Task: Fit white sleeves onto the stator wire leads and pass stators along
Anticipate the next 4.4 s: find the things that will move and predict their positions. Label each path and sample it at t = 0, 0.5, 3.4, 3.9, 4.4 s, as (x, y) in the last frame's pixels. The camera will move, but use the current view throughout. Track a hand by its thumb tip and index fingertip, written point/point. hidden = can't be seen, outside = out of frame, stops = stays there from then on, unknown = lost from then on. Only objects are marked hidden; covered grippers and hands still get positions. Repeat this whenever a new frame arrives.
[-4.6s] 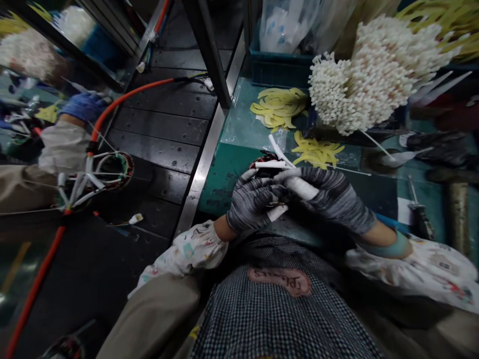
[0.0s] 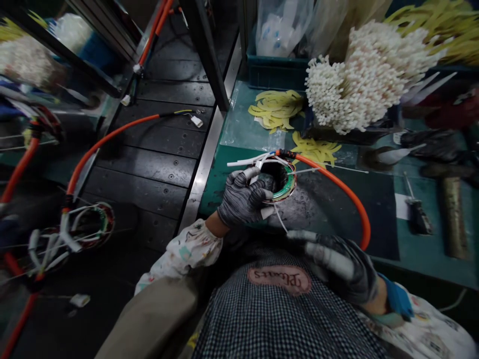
stator with orange cable and white sleeved leads: (274, 181) (271, 181) (278, 194) (278, 201) (287, 200)
thin white cable tie: hidden hidden (275, 236) (284, 250) (294, 245)
left hand: (273, 207)/(269, 195) (272, 209)/(265, 198) (272, 191)/(269, 163) unknown

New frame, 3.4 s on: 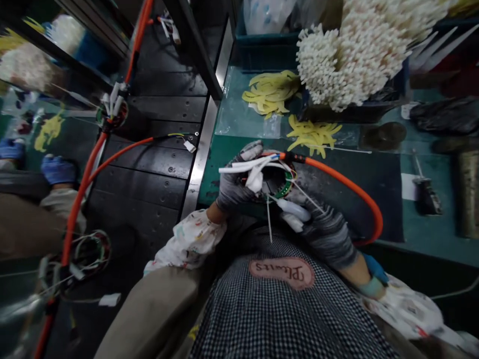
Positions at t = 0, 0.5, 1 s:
thin white cable tie: (269, 220) (278, 233) (287, 228)
right hand: (286, 211)/(285, 195) (288, 215)/(285, 208) (300, 212)/(293, 201)

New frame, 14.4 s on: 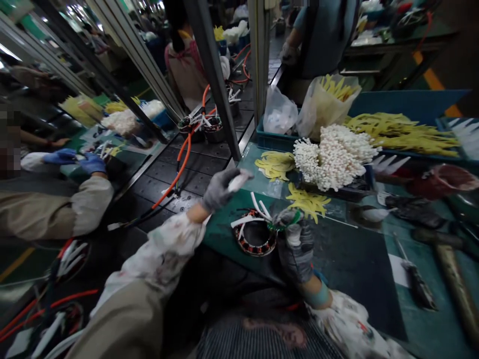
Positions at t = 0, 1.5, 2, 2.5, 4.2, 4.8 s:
stator with orange cable and white sleeved leads: (256, 235) (253, 238) (256, 236) (259, 238) (261, 251) (270, 253)
curved yellow insulation strip: hidden hidden (261, 143) (268, 248) hidden hidden
left hand: (245, 181)/(251, 179) (267, 160)/(263, 156) (257, 157)/(254, 147) (253, 251)/(261, 245) unknown
right hand: (292, 222)/(279, 224) (265, 233)/(261, 231) (282, 229)/(277, 227) (300, 216)/(287, 224) (268, 270)/(258, 259) (269, 264)/(272, 242)

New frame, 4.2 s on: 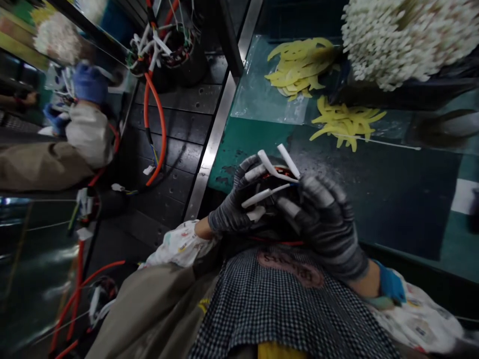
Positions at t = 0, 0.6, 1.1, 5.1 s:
stator with orange cable and white sleeved leads: (275, 189) (286, 191) (297, 186) (279, 168)
right hand: (283, 207)/(272, 197) (285, 201)/(288, 178) (300, 206)/(298, 190) unknown

